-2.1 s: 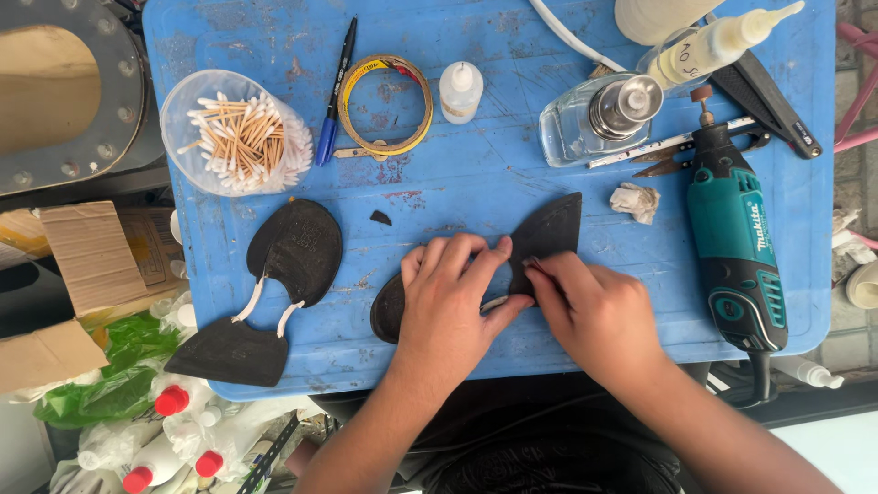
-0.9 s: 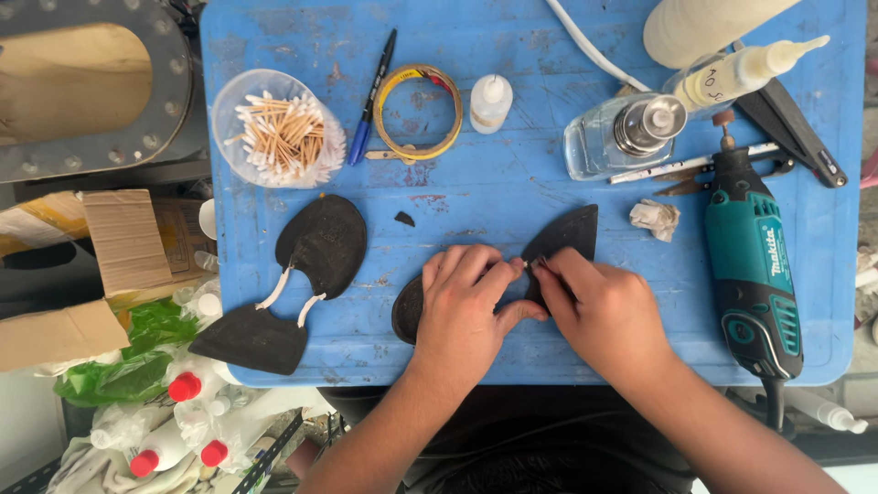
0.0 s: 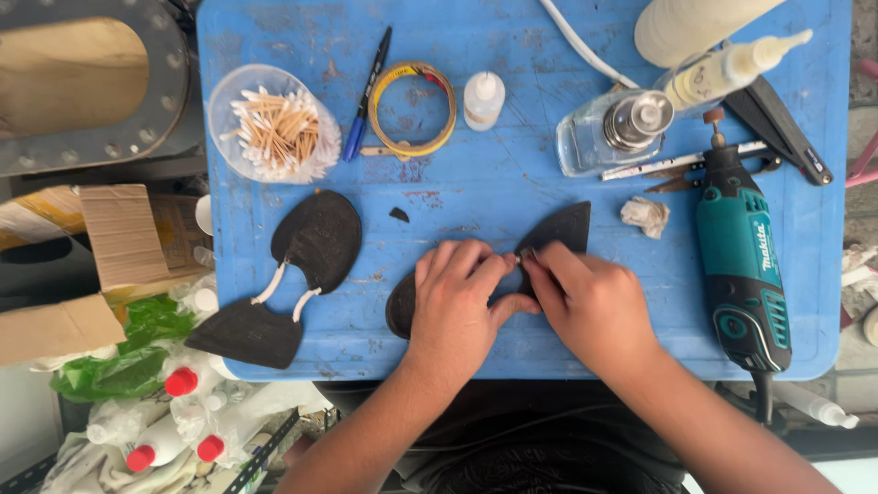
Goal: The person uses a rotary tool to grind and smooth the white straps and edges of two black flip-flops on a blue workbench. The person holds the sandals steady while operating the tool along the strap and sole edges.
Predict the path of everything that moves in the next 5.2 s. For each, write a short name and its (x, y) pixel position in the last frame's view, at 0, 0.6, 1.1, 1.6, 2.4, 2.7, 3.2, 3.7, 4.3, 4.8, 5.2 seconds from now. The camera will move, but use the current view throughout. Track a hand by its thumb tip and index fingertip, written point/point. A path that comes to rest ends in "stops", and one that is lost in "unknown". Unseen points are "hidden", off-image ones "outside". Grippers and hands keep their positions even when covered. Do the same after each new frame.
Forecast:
black two-piece sandal sole with white straps: (554, 236) (557, 227) (554, 246) (550, 239) (554, 263) (557, 263) (560, 262) (558, 254) (564, 255) (542, 260) (538, 252)
small folded red-brown sandpaper: (527, 254) (526, 237) (538, 274) (534, 258) (673, 286) (632, 294) (656, 285) (661, 283) (671, 279) (652, 283) (778, 225)
left hand: (537, 307)/(510, 261) (538, 308)/(514, 262) (538, 306)/(514, 258) (538, 308)/(510, 256) (537, 269)/(514, 237) (544, 269)/(530, 237) (531, 258)/(532, 226) (554, 275)/(533, 224) (557, 294)/(542, 202) (531, 268)/(528, 207) (516, 244)/(515, 218)
right hand: (531, 269)/(547, 274) (527, 259)/(545, 266) (535, 269)/(550, 273) (533, 265)/(547, 267) (599, 295)/(642, 287) (563, 288)/(615, 289) (584, 281)/(627, 289) (596, 273)/(632, 282) (603, 265)/(644, 275) (592, 292)/(627, 286) (755, 234)/(774, 226)

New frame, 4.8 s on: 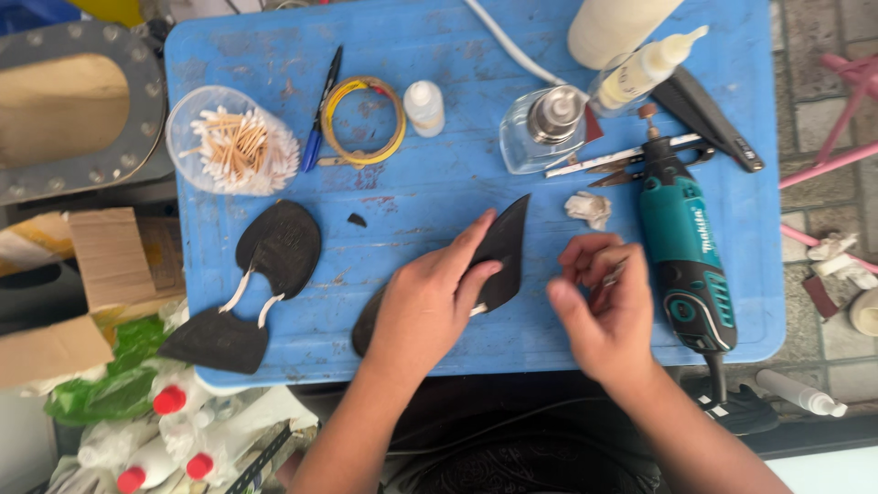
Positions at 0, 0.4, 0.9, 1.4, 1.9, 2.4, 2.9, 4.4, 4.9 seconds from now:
small folded red-brown sandpaper: (612, 276) (724, 213) (470, 233) (401, 210) stops
teal and black Makita rotary tool: (685, 244) (685, 244) (685, 244) (735, 226) (676, 234) (683, 286) (607, 301) (595, 306) (594, 305)
left hand: (498, 268)/(490, 209) (481, 245)/(477, 219) (454, 238)/(450, 218) (386, 201)/(378, 188) (589, 339)/(568, 285) (533, 323)/(515, 304) (485, 310)/(492, 248) (480, 323)/(494, 245) (479, 324)/(495, 245)
right hand: (560, 289)/(593, 281) (708, 224)/(726, 215) (631, 271)/(673, 219) (703, 241)/(703, 204) (728, 219)/(668, 178) (675, 314)/(675, 220) (604, 338)/(585, 253) (594, 340)/(574, 263) (589, 337)/(570, 260)

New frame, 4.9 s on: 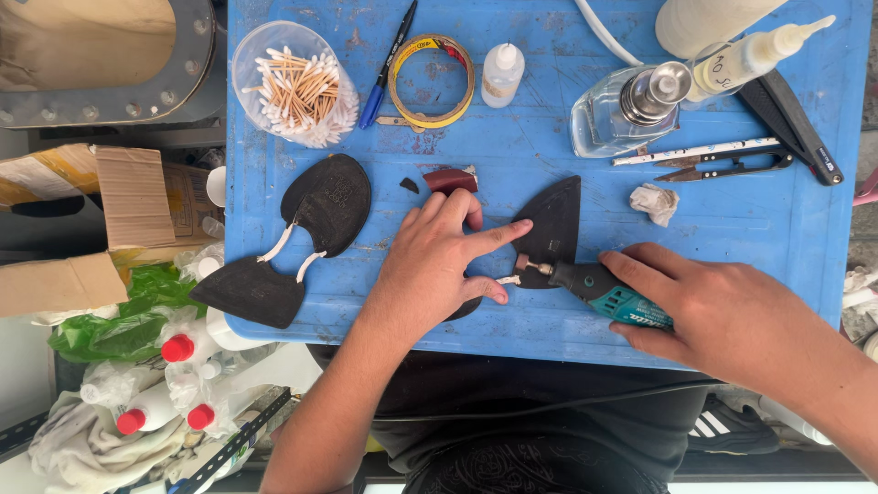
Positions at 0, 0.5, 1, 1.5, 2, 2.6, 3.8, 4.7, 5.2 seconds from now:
black two-piece sandal sole with white straps: (546, 236) (545, 235) (545, 234) (546, 235) (546, 234) (545, 235) (544, 234) (558, 265) (558, 266)
left hand: (503, 309)/(531, 231) (503, 309)/(531, 230) (501, 308)/(529, 230) (502, 310)/(530, 231) (501, 310)/(529, 231) (500, 309)/(528, 229) (501, 308)/(524, 224) (522, 311)/(525, 247) (523, 315)/(512, 246)
right hand: (613, 337)/(603, 257) (616, 336)/(603, 258) (615, 337)/(601, 258) (624, 343)/(607, 262) (626, 337)/(611, 257) (624, 341)/(608, 264) (631, 347)/(613, 269) (631, 350)/(617, 265) (626, 338)/(618, 257)

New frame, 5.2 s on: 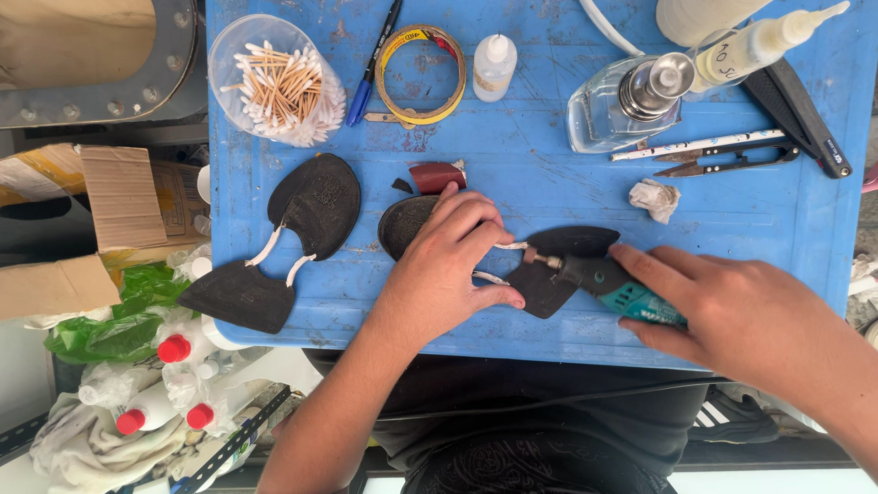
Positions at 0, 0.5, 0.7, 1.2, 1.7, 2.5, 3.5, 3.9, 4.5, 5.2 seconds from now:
black two-piece sandal sole with white straps: (556, 265) (555, 264) (555, 264) (554, 264) (554, 266) (554, 266) (554, 266) (553, 266) (552, 247) (555, 248)
teal and black Makita rotary tool: (641, 295) (640, 301) (636, 310) (640, 299) (639, 289) (644, 298) (643, 297) (648, 319) (652, 320) (657, 312)
left hand: (521, 312)/(509, 243) (520, 313)/(501, 246) (519, 313)/(499, 246) (518, 314)/(501, 246) (517, 314)/(499, 246) (515, 313)/(498, 245) (516, 311)/(497, 244) (505, 309)/(495, 248) (503, 288)/(496, 267) (504, 286)/(488, 278)
right hand: (625, 334)/(617, 252) (628, 339)/(618, 256) (627, 344)/(611, 261) (627, 333)/(616, 247) (633, 324)/(614, 241) (631, 337)/(621, 255) (633, 332)/(621, 251) (639, 348)/(627, 266) (639, 352)/(640, 272) (645, 350)/(637, 268)

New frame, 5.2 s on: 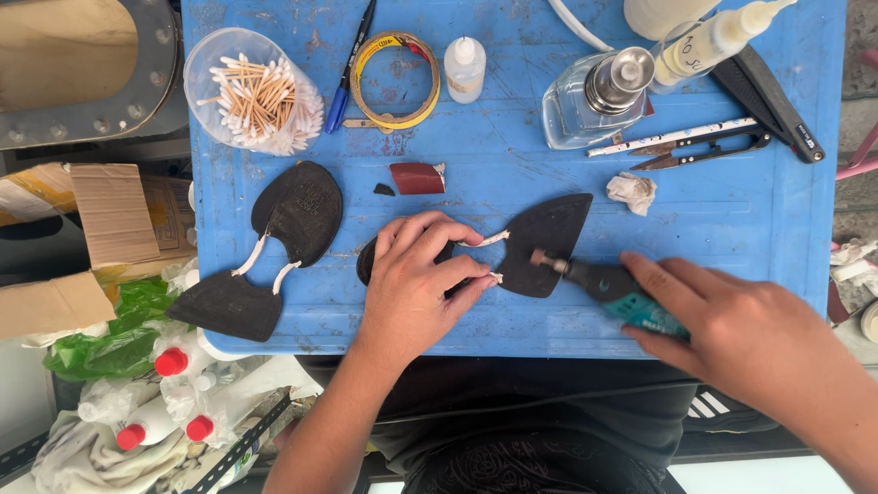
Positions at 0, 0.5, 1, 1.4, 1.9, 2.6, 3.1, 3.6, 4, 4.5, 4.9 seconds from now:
teal and black Makita rotary tool: (648, 305) (635, 317) (642, 317) (671, 320) (656, 336) (659, 306) (660, 309) (652, 320) (650, 328) (653, 326) (642, 323)
left hand: (494, 285)/(478, 278) (482, 284)/(474, 277) (481, 284)/(471, 279) (477, 287)/(473, 278) (479, 289)/(509, 260) (476, 288)/(504, 257) (478, 290)/(507, 255) (480, 289)/(508, 256) stops
right hand: (637, 342)/(626, 261) (625, 348)/(609, 265) (635, 349)/(616, 264) (653, 358)/(648, 268) (648, 367)/(635, 280) (651, 347)/(641, 264) (654, 350)/(640, 266) (645, 361)/(631, 276) (646, 360)/(629, 275) (648, 361)/(630, 276) (637, 353)/(621, 276)

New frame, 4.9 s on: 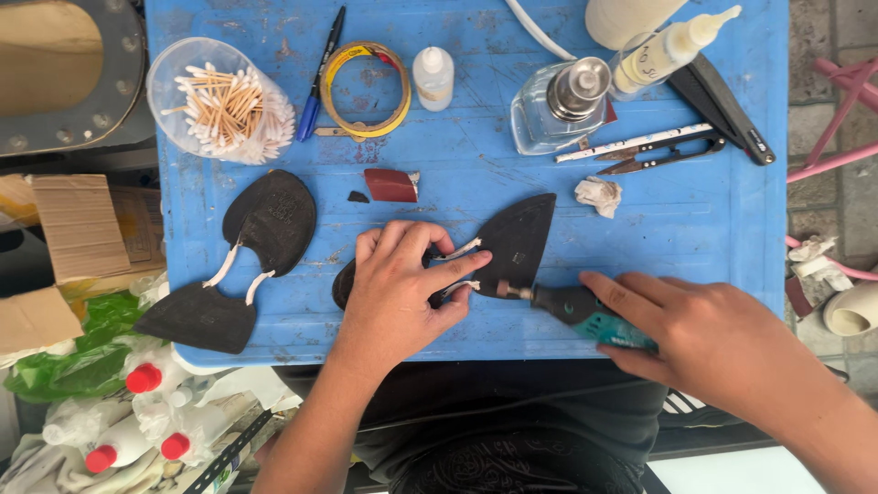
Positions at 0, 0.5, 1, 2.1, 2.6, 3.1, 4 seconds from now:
teal and black Makita rotary tool: (617, 322) (626, 325) (621, 321) (615, 322) (618, 326) (628, 324) (643, 277)
left hand: (465, 293)/(487, 261) (466, 294)/(477, 269) (468, 293)/(459, 284) (470, 291)/(462, 284) (469, 291)/(459, 283) (471, 290)/(463, 284) (489, 307)/(471, 269)
right hand: (613, 352)/(596, 277) (623, 360)/(597, 277) (624, 360)/(598, 276) (616, 358)/(594, 276) (620, 361)/(595, 279) (625, 360)/(600, 277) (628, 310)/(640, 228)

